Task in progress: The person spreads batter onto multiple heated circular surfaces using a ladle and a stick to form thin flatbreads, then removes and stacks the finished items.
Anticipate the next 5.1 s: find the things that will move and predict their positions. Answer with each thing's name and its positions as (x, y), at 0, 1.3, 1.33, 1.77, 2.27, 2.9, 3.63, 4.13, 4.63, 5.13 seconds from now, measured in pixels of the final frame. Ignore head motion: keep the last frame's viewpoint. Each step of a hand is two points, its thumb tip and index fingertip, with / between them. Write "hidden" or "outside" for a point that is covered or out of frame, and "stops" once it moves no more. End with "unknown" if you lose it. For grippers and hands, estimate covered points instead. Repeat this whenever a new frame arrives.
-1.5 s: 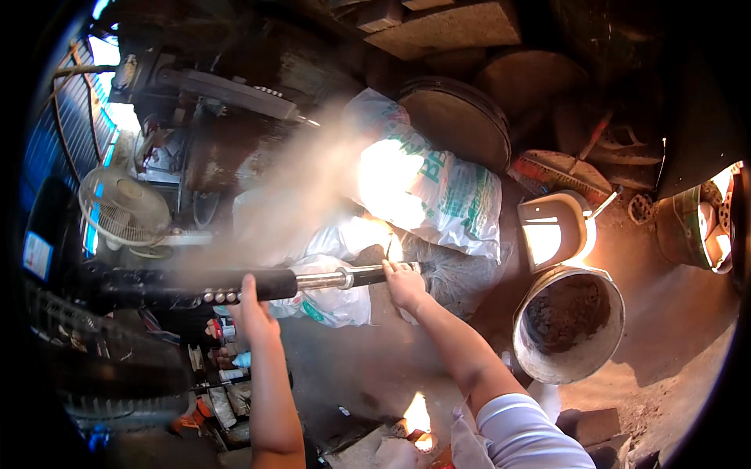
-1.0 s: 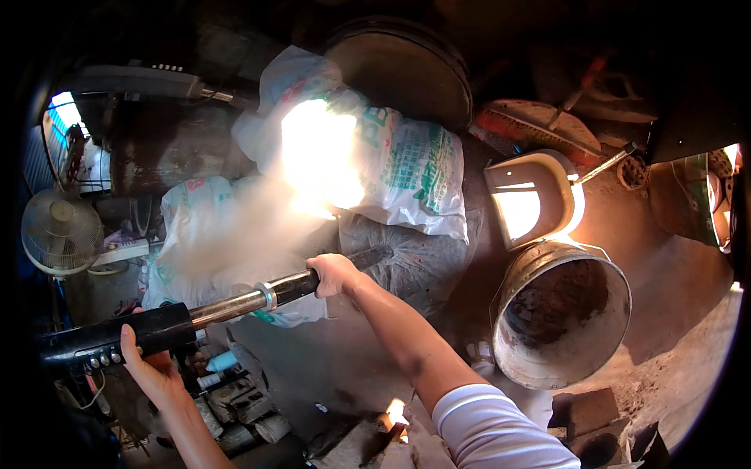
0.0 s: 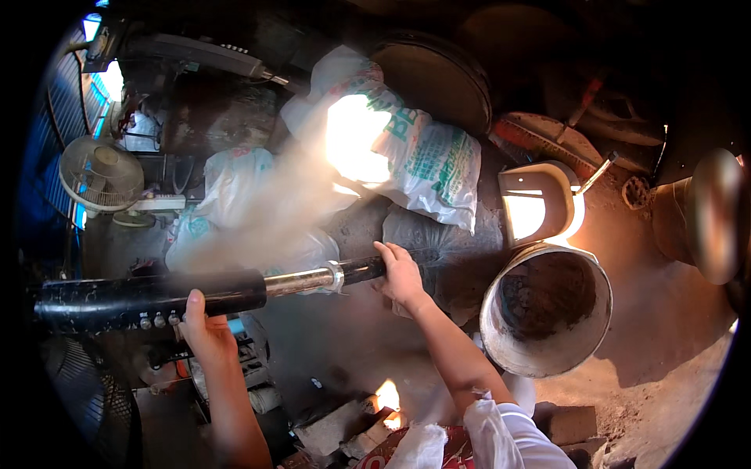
left hand: (190, 293)/(190, 271) (215, 242)/(215, 222) (215, 242)/(214, 221) (227, 266)/(217, 241) (353, 291)/(308, 238) (213, 236)/(219, 216) (220, 227)/(229, 208) (226, 217)/(236, 201) (511, 432)/(531, 401) outside
right hand: (377, 284)/(379, 243) (510, 433)/(515, 424) (512, 438)/(518, 429) outside/(533, 464) outside outside outside outside outside outside

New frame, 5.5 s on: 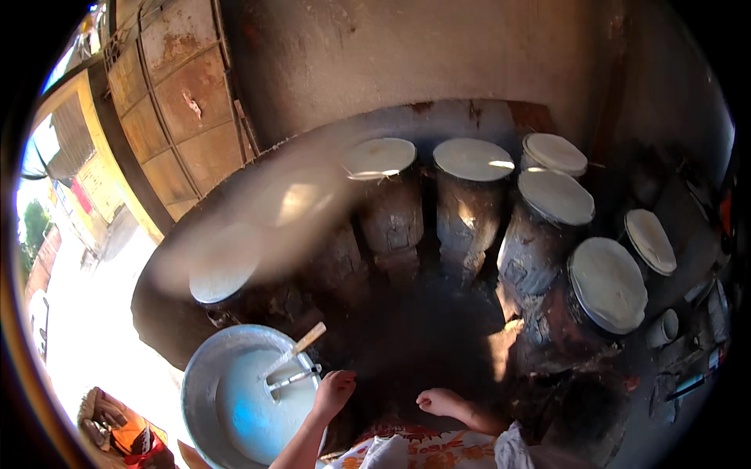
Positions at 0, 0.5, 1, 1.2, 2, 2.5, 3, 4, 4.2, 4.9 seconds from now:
thin flatbread with a brown spot: (380, 157) (380, 157) (381, 157) (387, 144) (400, 151) (571, 191) (615, 285) (630, 250) (635, 220) (658, 223)
left hand: (358, 385)/(357, 375) (380, 198)/(379, 185) (377, 186)/(377, 183) (378, 166)/(378, 161) (381, 187)/(383, 183) (521, 215)/(525, 211) (600, 268)/(610, 263) (625, 238)/(623, 234) (628, 210)/(628, 207) (635, 214)/(638, 214)
right hand: (422, 405)/(420, 404) (447, 290)/(446, 289) (427, 213)/(425, 213) (436, 202)/(434, 202) (428, 167)/(432, 161) (590, 238)/(602, 236) (617, 335)/(622, 334) (638, 337)/(641, 340) (662, 314)/(668, 314) (671, 278)/(672, 277)

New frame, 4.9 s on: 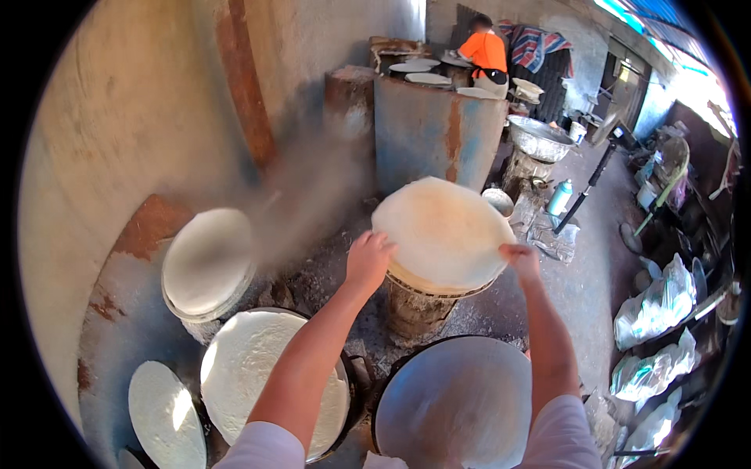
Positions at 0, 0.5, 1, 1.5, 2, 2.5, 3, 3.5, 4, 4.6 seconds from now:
thin pale flatbread: (261, 375) (261, 375) (262, 391) (179, 362) (205, 257) (191, 285) stops
left hand: (384, 252)/(389, 247) (226, 352)/(216, 337) (209, 360)/(208, 362) (119, 314)/(120, 317) (175, 305)/(172, 292) outside unknown
right hand: (508, 250)/(505, 244) (358, 338)/(357, 311) (339, 318)/(337, 305) (230, 281)/(233, 276) (264, 246)/(261, 243) (232, 288)/(230, 274) unknown

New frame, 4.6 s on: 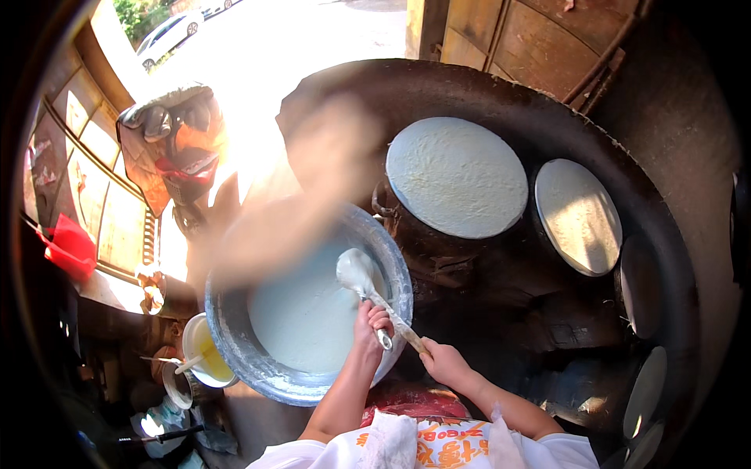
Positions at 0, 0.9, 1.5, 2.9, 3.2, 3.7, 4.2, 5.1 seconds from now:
metal ladle: (366, 293) (331, 255) (684, 323) (648, 269) (646, 260) (659, 252) (642, 270) (627, 311)
flat wooden spreading stick: (397, 321) (430, 291) (642, 341) (650, 320) (654, 309) (657, 313) (654, 288) (639, 287)
left hand: (366, 298)/(365, 315) (320, 305)/(339, 282) (681, 323)/(672, 329) (635, 278)/(643, 269) (634, 273)/(639, 262) (650, 254)/(653, 257) (640, 293)/(636, 272) (613, 340)/(618, 321)
right hand: (422, 354)/(422, 340) (462, 368)/(447, 351) (605, 392)/(616, 387) (628, 349)/(635, 342) (633, 342)/(642, 334) (641, 340)/(646, 330) (650, 331)/(653, 318) (648, 321)/(649, 310)

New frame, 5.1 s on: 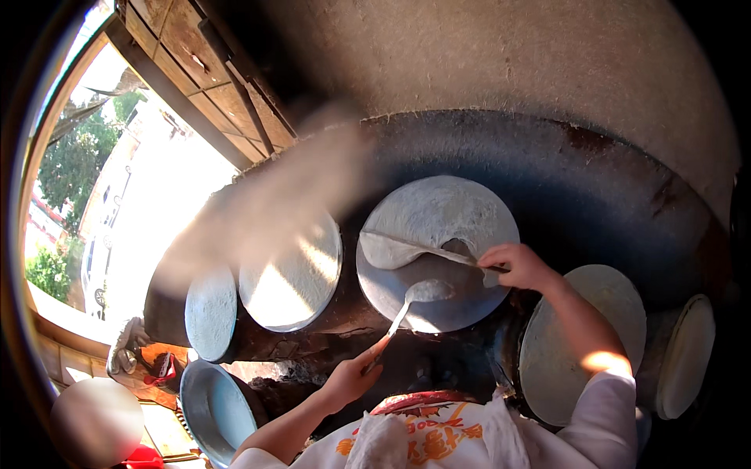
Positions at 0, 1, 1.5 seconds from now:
metal ladle: (405, 311) (356, 311) (294, 254)
flat wooden spreading stick: (432, 251) (459, 280) (358, 270)
left hand: (383, 368)/(386, 337) (360, 360)/(353, 324) (301, 325)/(294, 278)
right hand: (498, 270)/(481, 259) (518, 299)/(502, 285) (369, 315)/(376, 299)

